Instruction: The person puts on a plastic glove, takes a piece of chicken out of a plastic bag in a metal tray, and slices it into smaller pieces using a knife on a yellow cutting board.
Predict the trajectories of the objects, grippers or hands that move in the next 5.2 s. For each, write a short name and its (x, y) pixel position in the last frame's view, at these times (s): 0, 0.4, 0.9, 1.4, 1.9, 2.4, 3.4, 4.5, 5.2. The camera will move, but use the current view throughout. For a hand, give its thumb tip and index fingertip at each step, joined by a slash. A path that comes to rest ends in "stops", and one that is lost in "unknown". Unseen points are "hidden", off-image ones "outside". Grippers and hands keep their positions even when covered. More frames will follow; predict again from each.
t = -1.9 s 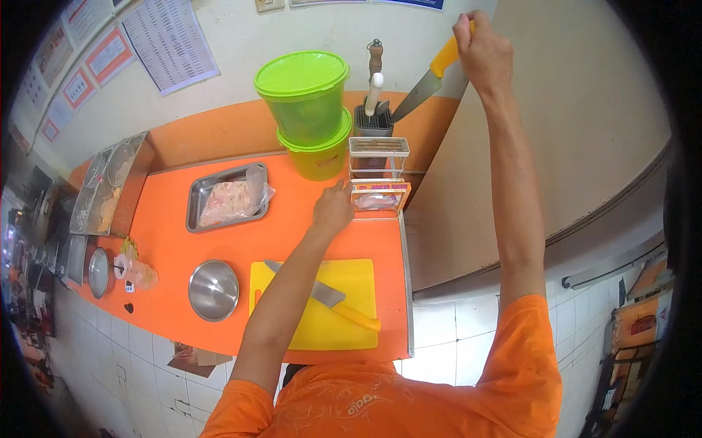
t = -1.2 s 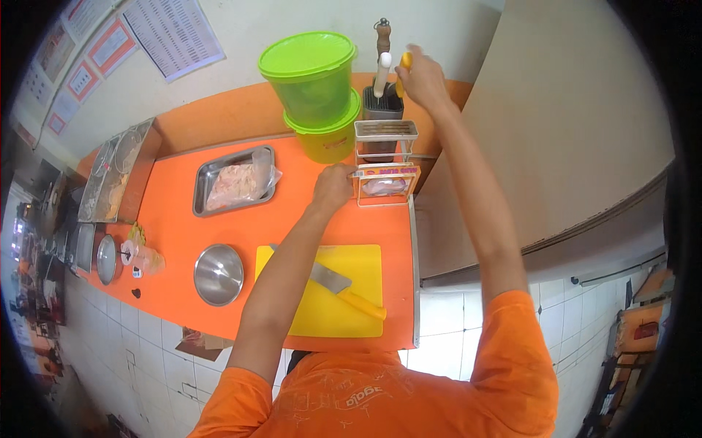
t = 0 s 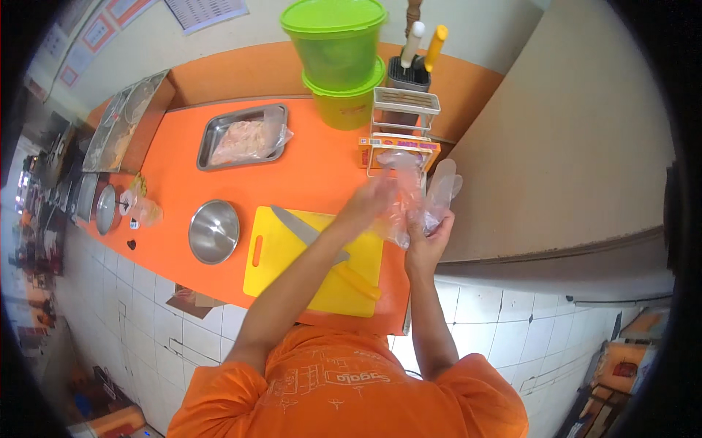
clear plastic glove: (419, 200) (352, 217) (217, 276) (180, 356) (171, 368) (153, 352) (110, 359) (94, 350) (103, 343)
left hand: (398, 190)/(400, 179) (304, 225)/(322, 225) (193, 296)/(198, 281) (182, 366)/(182, 362) (175, 379)/(171, 373) (141, 356)/(151, 336) (103, 358)/(92, 336) (90, 363)/(75, 328) (92, 343)/(89, 319)
right hand: (416, 210)/(431, 204) (412, 210)/(395, 200) (248, 260)/(241, 254) (181, 353)/(179, 348) (173, 363)/(165, 355) (149, 374)/(142, 365) (109, 360)/(103, 355) (115, 376)/(112, 373) (127, 358)/(123, 360)

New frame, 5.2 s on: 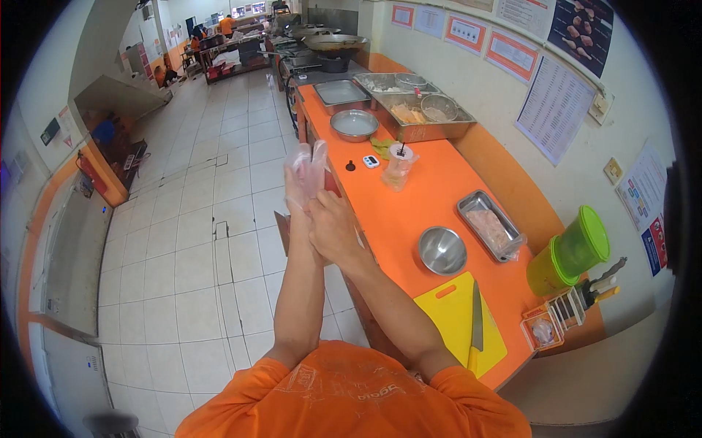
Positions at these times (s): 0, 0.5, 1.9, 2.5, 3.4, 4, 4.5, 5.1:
clear plastic glove: (306, 177) (305, 186) (317, 214) hidden hidden hidden hidden hidden
rectangular metal tray: (489, 226) (489, 226) (489, 226) (489, 226) (452, 214) (460, 218) stops
plastic bag of chicken: (490, 230) (490, 230) (490, 230) (490, 230) (458, 216) (477, 203) (470, 217) (476, 223)
left hand: (291, 159)/(308, 149) (263, 167)/(299, 145) (301, 190)/(318, 184) (426, 233)/(422, 230) (461, 229)/(464, 227) (479, 193)/(485, 190) (472, 192)/(475, 196) (481, 191)/(484, 199)
right hand: (315, 217)/(311, 212) (341, 175)/(355, 155) (327, 253)/(328, 246) (490, 274)/(487, 272) (468, 251)/(480, 248) (490, 188)/(496, 185) (476, 207)/(476, 203) (479, 215)/(476, 214)

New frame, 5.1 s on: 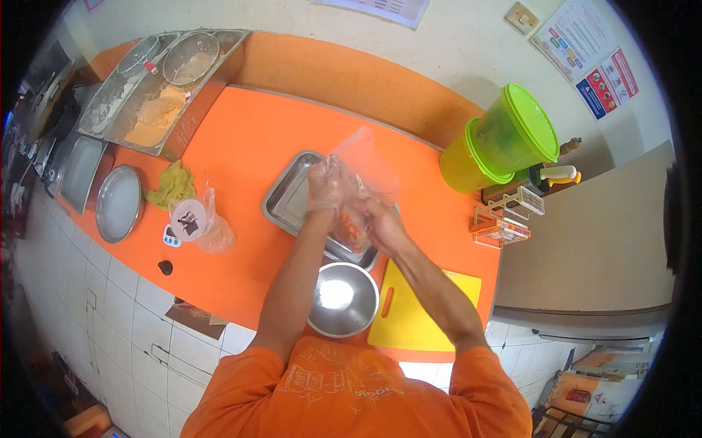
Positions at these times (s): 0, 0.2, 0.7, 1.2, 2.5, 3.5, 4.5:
plastic bag of chicken: (354, 203) (358, 200) (407, 210) (414, 286) (331, 197) (329, 196) (322, 195)
left hand: (329, 154)/(339, 160) (327, 152)/(336, 161) (394, 244)/(380, 229) (336, 314)/(350, 305) (351, 219)/(348, 213) (336, 218)/(335, 208) (315, 218)/(314, 203)
right hand: (354, 198)/(345, 193) (364, 199)/(354, 197) (419, 231)/(408, 225) (464, 321)/(471, 315) (392, 218)/(391, 213) (392, 215)/(396, 215) (367, 217)/(371, 213)

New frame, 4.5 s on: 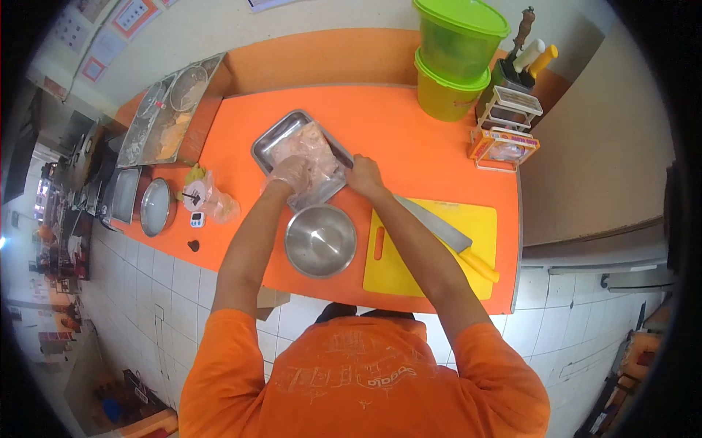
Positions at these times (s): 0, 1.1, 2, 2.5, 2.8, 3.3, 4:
large yellow-handled chef's knife: (448, 233) (448, 233) (448, 233) (448, 233) (448, 233) (448, 233) (437, 256)
rectangular metal tray: (304, 160) (350, 145) stops
plastic bag of chicken: (307, 157) (350, 146) (354, 146) (342, 154) (340, 152) (342, 148) (347, 149)
left hand: (305, 178)/(306, 166) (320, 143)/(317, 143) (311, 98)/(310, 103) (320, 134)/(317, 136) (322, 150)/(323, 142) (314, 136)/(317, 140) (290, 87)/(291, 96)
right hand: (349, 166)/(356, 162) (399, 151)/(403, 147) (403, 154)/(410, 151) (368, 150)/(382, 132) (361, 152)/(362, 140) (398, 159)/(400, 151) (456, 287)/(460, 273)

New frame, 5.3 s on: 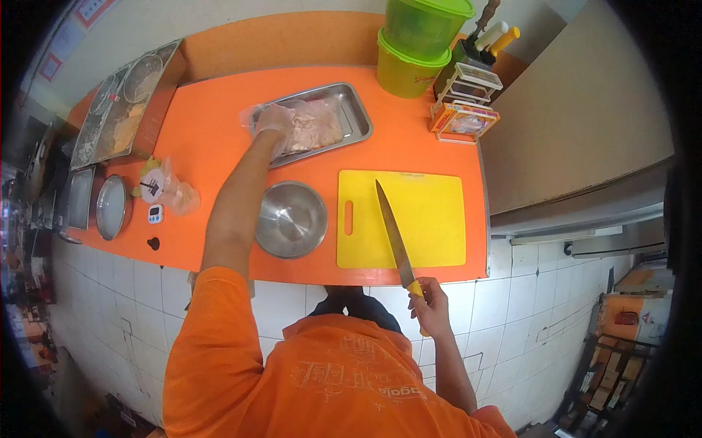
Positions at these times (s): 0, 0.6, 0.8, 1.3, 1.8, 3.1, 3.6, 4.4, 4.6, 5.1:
large yellow-handled chef's knife: (399, 254) (413, 246) (435, 233) (473, 216) (480, 216) (544, 195) (450, 240) (544, 233) (493, 248) (454, 247)
strip of raw chicken: hidden (292, 117) (285, 104) (297, 90) (298, 99) (438, 139) (424, 215) (459, 202) (427, 217) (424, 225)
left hand: (285, 120)/(281, 118) (270, 109)/(269, 109) (271, 81)/(272, 82) (268, 68)/(267, 63) (264, 79)/(267, 79) (423, 120)/(419, 111) (381, 231)/(381, 230) (469, 190)/(468, 182) (426, 208)/(424, 202) (366, 245)/(366, 241)
right hand: (414, 293)/(415, 284) (421, 283)/(420, 273) (442, 279)/(440, 267) (468, 253)/(464, 240) (471, 252)/(468, 239) (517, 216)/(514, 214) (440, 268)/(437, 241) (515, 243)/(523, 214) (472, 256)/(478, 227) (447, 266)/(450, 237)

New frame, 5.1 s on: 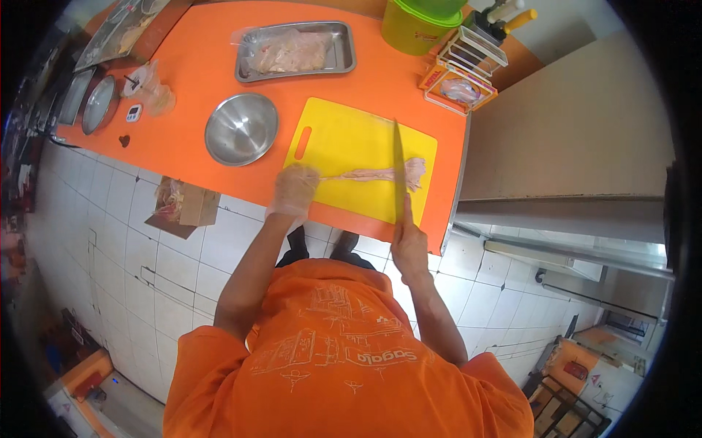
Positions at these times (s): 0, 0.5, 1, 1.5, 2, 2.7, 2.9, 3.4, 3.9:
large yellow-handled chef's knife: (400, 192) (360, 219) (370, 176) (407, 203) (381, 189) (362, 217) (349, 181) (367, 181) (371, 194)
small chicken scrap: hidden (322, 181) (287, 158) (251, 134) stops
left hand: (318, 176)/(319, 173) (311, 181)/(314, 177) (251, 120)/(248, 112) (361, 165)/(357, 166) (343, 173)/(340, 175) (337, 177)/(337, 176) (333, 171)/(334, 174) (337, 164)/(341, 164) (357, 176)/(353, 179)
right hand: (398, 226)/(408, 195) (374, 261)/(371, 221) (374, 206)/(379, 170) (398, 230)/(412, 203) (382, 222)/(390, 193) (371, 250)/(372, 216) (363, 230)/(363, 191) (374, 225)/(378, 190) (382, 239)/(385, 201)

